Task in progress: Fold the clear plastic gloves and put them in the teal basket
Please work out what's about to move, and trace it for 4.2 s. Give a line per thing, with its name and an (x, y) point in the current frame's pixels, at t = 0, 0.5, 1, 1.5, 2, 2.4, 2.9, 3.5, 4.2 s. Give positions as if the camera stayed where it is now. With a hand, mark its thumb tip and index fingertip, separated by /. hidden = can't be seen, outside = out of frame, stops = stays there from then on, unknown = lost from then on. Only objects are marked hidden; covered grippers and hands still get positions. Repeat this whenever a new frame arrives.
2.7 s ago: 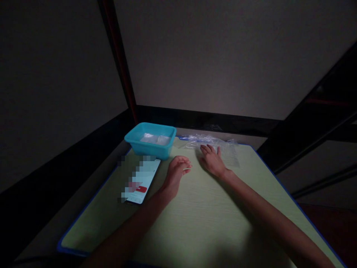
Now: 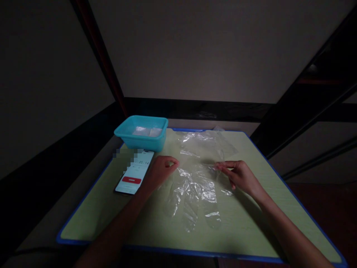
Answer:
clear plastic glove: (198, 182) (204, 165) (196, 179) (195, 178) (196, 179) (197, 182) (203, 200) stops
left hand: (177, 165)/(178, 167) (179, 161)/(179, 163) (174, 178)/(177, 183) (175, 167)/(180, 167) (199, 190)/(201, 176) (205, 201)/(206, 180) (210, 225)/(207, 206) (213, 228)/(214, 199) (213, 228)/(215, 199)
right hand: (216, 166)/(211, 170) (233, 170)/(221, 166) (218, 187)/(209, 196) (226, 177)/(216, 182) (226, 169)/(214, 168) (219, 173)/(207, 171) (194, 201)/(180, 191) (189, 192)/(173, 179) (179, 169)/(172, 157)

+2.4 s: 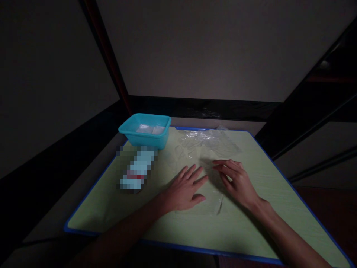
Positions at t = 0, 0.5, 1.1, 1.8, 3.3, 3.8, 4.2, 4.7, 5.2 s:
clear plastic glove: (198, 180) (204, 198) (202, 196) (204, 196) (204, 193) (200, 193) (201, 195) (196, 196) (195, 195)
left hand: (206, 200)/(208, 179) (211, 223)/(208, 204) (213, 226)/(216, 197) (213, 226)/(216, 197) (211, 227)/(216, 197) (196, 223)/(208, 198) (195, 221)/(204, 203) (183, 198)/(189, 190) (205, 177)/(199, 158)
right hand: (221, 171)/(209, 170) (195, 198)/(181, 188) (190, 189)/(175, 176) (181, 166)/(174, 155) (180, 164)/(172, 153) (184, 160)/(178, 149) (199, 178)/(190, 165) (207, 185)/(200, 165) (201, 166)/(195, 155)

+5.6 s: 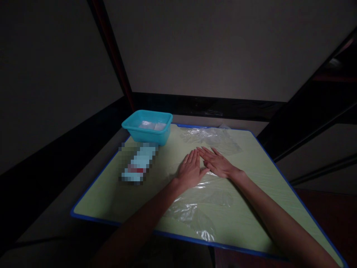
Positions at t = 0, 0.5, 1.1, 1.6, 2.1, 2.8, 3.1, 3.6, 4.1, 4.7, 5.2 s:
clear plastic glove: (194, 191) (194, 189) (190, 187) (190, 186) (191, 185) (194, 185) (192, 185) (192, 181) stops
left hand: (208, 169)/(198, 154) (192, 178)/(186, 162) (173, 172)/(171, 157) (223, 181)/(211, 159) (223, 181)/(211, 161) (190, 179)/(185, 163) (177, 181)/(173, 165) (185, 177)/(179, 160) (246, 224)/(227, 187) (238, 225)/(217, 186) (186, 205)/(179, 179)
right hand: (203, 162)/(196, 152) (203, 162)/(196, 151) (219, 157)/(213, 144) (214, 177)/(208, 160) (214, 177)/(209, 160) unknown

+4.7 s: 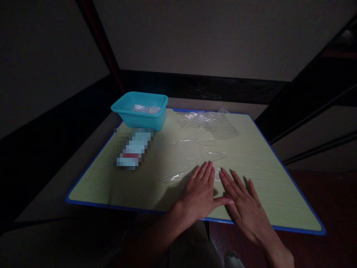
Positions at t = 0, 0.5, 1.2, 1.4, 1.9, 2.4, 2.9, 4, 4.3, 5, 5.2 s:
left hand: (234, 202)/(214, 168) (184, 187)/(176, 163) (173, 182)/(168, 160) (184, 178)/(174, 158) (209, 183)/(203, 163) (185, 175)/(181, 156) (175, 171)/(169, 154) (192, 159)/(191, 147) (197, 163)/(192, 147) (189, 157)/(184, 144) (179, 158)/(175, 145)
right hand: (221, 197)/(222, 174) (225, 193)/(220, 172) (214, 220)/(200, 200) (213, 220)/(198, 202) (212, 222)/(198, 205) (212, 221)/(198, 206) (197, 165)/(196, 147) (193, 144)/(190, 138) (194, 143)/(189, 135) (192, 152)/(190, 140) (192, 152)/(190, 139)

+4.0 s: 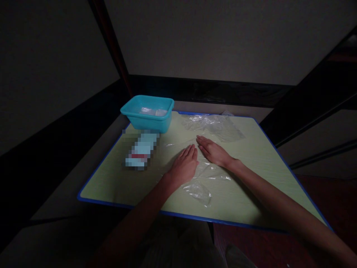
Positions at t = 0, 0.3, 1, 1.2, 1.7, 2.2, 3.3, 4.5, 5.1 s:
left hand: (197, 161)/(196, 149) (202, 164)/(197, 149) (194, 159)/(190, 146) (184, 160)/(180, 147) (182, 166)/(178, 150) (189, 185)/(184, 159) (168, 194)/(175, 173) (165, 183)/(169, 166) (165, 181)/(170, 165)
right hand: (199, 146)/(195, 140) (199, 145)/(194, 137) (197, 154)/(195, 142) (197, 153)/(195, 141) (199, 151)/(195, 140) (200, 178)/(192, 163) (220, 201)/(215, 204) (207, 159)/(210, 165) (208, 159)/(205, 161)

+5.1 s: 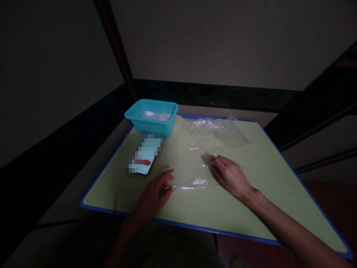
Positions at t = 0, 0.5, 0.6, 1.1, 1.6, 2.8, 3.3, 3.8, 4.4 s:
left hand: (169, 188)/(174, 172) (169, 188)/(174, 172) (169, 188)/(174, 171) (166, 185)/(170, 169) (186, 204)/(191, 186) (169, 205)/(169, 185) (210, 197)/(203, 174) (221, 198)/(205, 172) (194, 195)/(187, 172)
right hand: (213, 167)/(210, 168) (188, 218)/(183, 187) unknown

